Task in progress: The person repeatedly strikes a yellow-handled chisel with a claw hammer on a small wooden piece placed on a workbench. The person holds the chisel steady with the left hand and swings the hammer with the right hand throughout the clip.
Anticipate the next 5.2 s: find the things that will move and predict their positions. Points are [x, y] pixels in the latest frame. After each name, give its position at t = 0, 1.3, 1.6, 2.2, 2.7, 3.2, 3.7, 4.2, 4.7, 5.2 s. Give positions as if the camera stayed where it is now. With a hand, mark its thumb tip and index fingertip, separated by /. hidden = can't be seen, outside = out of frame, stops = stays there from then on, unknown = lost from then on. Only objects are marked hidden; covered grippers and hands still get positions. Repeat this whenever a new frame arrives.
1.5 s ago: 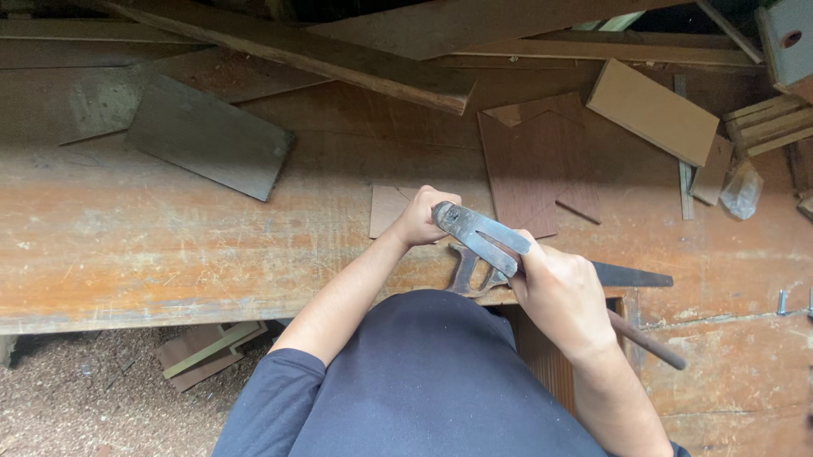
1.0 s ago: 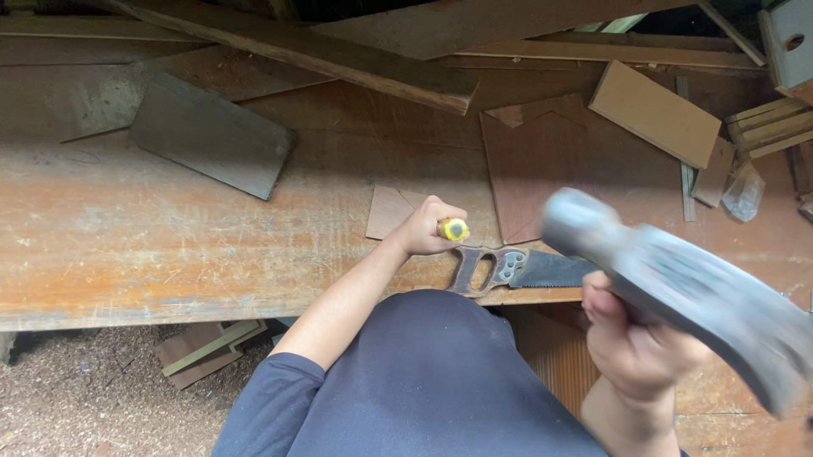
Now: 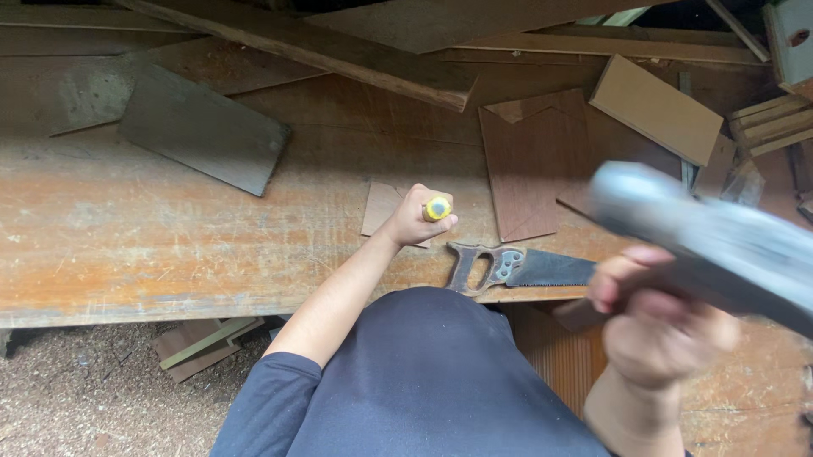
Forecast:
claw hammer with wooden handle: [699, 260] [530, 252] [494, 230] [738, 327] [507, 235] [705, 278] [468, 251] [655, 323] [480, 238] [645, 297]
left hand: [458, 220]/[438, 222] [462, 225]/[448, 220] [451, 229]/[459, 215] [466, 225]/[445, 227] [459, 235]/[466, 216] [467, 219]/[447, 221] [456, 226]/[443, 221] [459, 220]/[443, 219] [451, 230]/[457, 215] [453, 224]/[447, 220]
right hand: [658, 300]/[643, 270] [522, 272]/[521, 263] [493, 260]/[501, 239] [697, 347]/[646, 297] [503, 261]/[516, 247] [642, 307]/[635, 272] [489, 270]/[496, 249] [597, 331]/[602, 299] [476, 265]/[488, 246] [583, 334]/[571, 296]

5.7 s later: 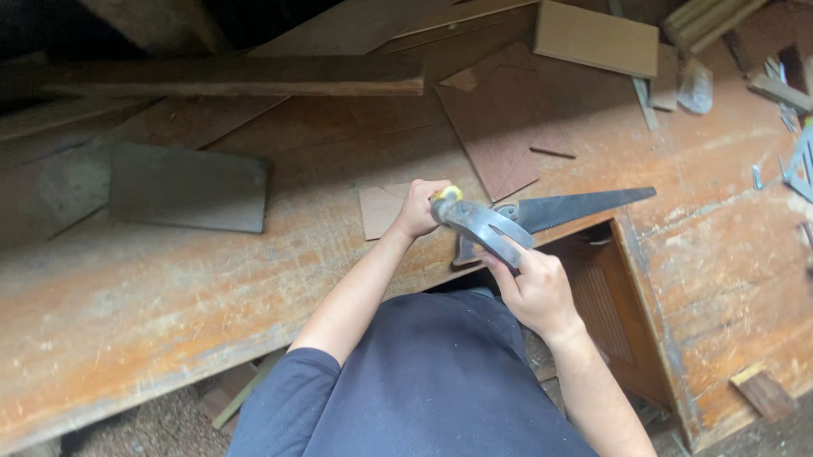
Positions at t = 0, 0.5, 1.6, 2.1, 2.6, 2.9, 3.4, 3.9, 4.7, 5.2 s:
claw hammer with wooden handle: [483, 231] [472, 240] [483, 233] [484, 230] [488, 224] [523, 189] [499, 215] [514, 219] [525, 222] [792, 233]
yellow-handled chisel: [446, 196] [425, 173] [377, 182] [415, 200] [461, 221] [454, 215] [451, 208] [449, 202] [456, 216] [461, 209]
left hand: [460, 207]/[453, 201] [448, 177]/[440, 183] [385, 166]/[382, 180] [442, 192]/[437, 203] [486, 225]/[468, 225] [478, 217]/[467, 218] [468, 216]/[462, 209] [473, 218]/[464, 213] [484, 226]/[482, 219] [481, 217]/[472, 215]
right hand: [489, 260]/[495, 241] [473, 258]/[478, 262] [486, 246]/[492, 249] [487, 242]/[493, 244] [486, 244]/[489, 249] [521, 212]/[518, 220] [519, 244]/[519, 224] [521, 243]/[521, 221] [530, 246]/[535, 225] [732, 270]/[713, 231]

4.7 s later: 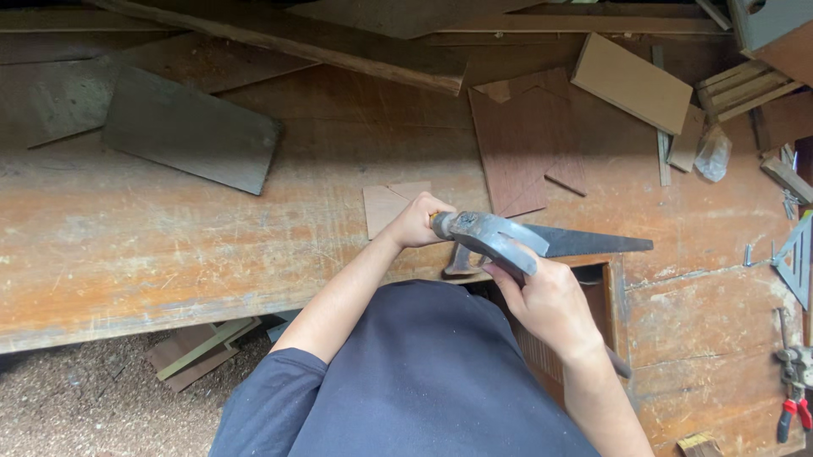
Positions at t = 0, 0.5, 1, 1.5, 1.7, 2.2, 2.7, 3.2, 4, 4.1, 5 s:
claw hammer with wooden handle: [493, 244] [727, 316] [481, 234] [705, 307] [491, 222] [537, 231] [487, 223] [543, 232] [482, 222] [496, 221] [500, 216]
left hand: [457, 237]/[457, 230] [456, 228]/[449, 223] [449, 229]/[454, 219] [458, 225]/[444, 223] [456, 227]/[454, 220] [455, 225]/[452, 217] [454, 229]/[456, 217] [455, 225]/[453, 219] [448, 222]/[447, 214] [447, 222]/[441, 218] [454, 223]/[445, 220]
right hand: [491, 268]/[501, 248] [665, 338]/[658, 296] [482, 257]/[487, 235] [630, 327]/[611, 283] [491, 252]/[508, 241] [523, 256]/[520, 265] [489, 254]/[500, 237] [534, 268]/[524, 247] [482, 251]/[491, 227] [498, 250]/[506, 226] [495, 252]/[501, 235]

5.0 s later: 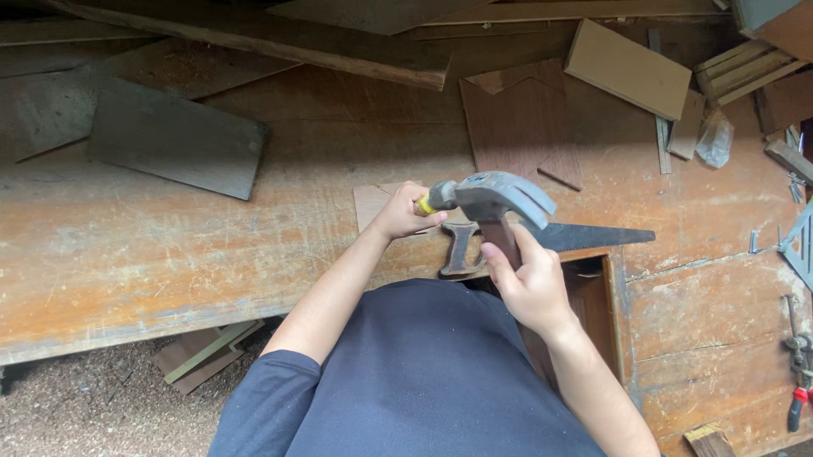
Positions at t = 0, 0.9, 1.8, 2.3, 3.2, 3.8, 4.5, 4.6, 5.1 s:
claw hammer with wooden handle: [490, 209] [513, 217] [460, 234] [460, 237] [454, 234] [457, 232] [446, 234] [455, 230] [443, 237]
yellow-handled chisel: [423, 204] [427, 198] [358, 163] [367, 158] [410, 184] [346, 194] [352, 200] [356, 197] [372, 179]
small pale plywood piece: [377, 206] [377, 206] [403, 216] [415, 212] [418, 230] [411, 242] [401, 244] [399, 248] [394, 250]
left hand: [447, 217]/[438, 214] [447, 213]/[438, 211] [355, 130]/[357, 142] [340, 139]/[366, 141] [440, 199]/[426, 195] [352, 164]/[355, 179] [363, 176]/[365, 191] [374, 179]/[374, 193] [396, 174]/[390, 186]
right hand: [486, 246]/[492, 228] [503, 239]/[515, 216] [459, 255]/[467, 252] [458, 255]/[466, 250] [456, 255]/[463, 244] [458, 248]/[466, 246] [448, 254]/[455, 252] [455, 248]/[462, 244] [448, 256]/[452, 249]

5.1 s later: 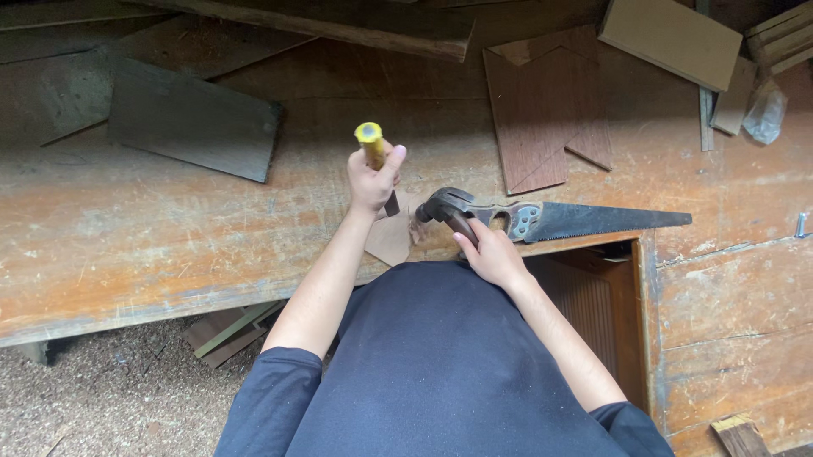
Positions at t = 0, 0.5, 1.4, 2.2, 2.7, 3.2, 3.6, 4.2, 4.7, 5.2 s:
claw hammer with wooden handle: [453, 216] [450, 221] [439, 220] [452, 217] [458, 214] [459, 215] [460, 215] [651, 238] [502, 196] [671, 310]
yellow-handled chisel: [376, 156] [399, 172] [338, 221] [372, 188] [378, 174] [384, 171] [407, 178] [436, 183] [423, 187] [426, 182]
small pale plywood piece: [393, 232] [384, 222] [382, 206] [411, 189] [422, 185] [396, 178] stops
left hand: [401, 151]/[395, 163] [425, 183]/[411, 188] [350, 198]/[349, 212] [394, 174]/[389, 184] [403, 164]/[396, 175] [412, 164]/[407, 176] [430, 169]/[425, 178] [457, 170]/[444, 180] [440, 186]/[435, 182] [447, 175]/[434, 181]
right hand: [457, 236]/[463, 228] [455, 242]/[463, 237] [444, 238]/[452, 234] [456, 235]/[464, 227] [462, 233]/[469, 225] [461, 233]/[468, 223] [461, 233]/[468, 224] [605, 258]/[605, 225] [496, 230]/[513, 195] [583, 304]/[591, 267]

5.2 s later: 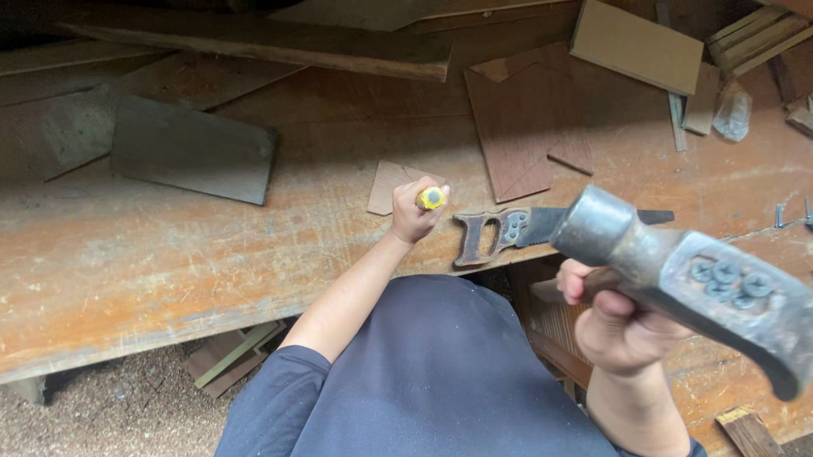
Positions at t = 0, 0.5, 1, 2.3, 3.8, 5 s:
claw hammer with wooden handle: [680, 286] [487, 218] [641, 247] [476, 203] [511, 207] [708, 261]
left hand: [449, 190]/[437, 196] [447, 207]/[450, 192] [447, 192]/[435, 194] [448, 202]/[445, 186] [448, 201]/[436, 195] [449, 195]/[433, 197]
right hand: [597, 289]/[600, 254] [482, 247]/[494, 222] [572, 264]/[582, 237] [494, 229]/[500, 207] [508, 236]/[514, 219] [646, 291]/[635, 241]

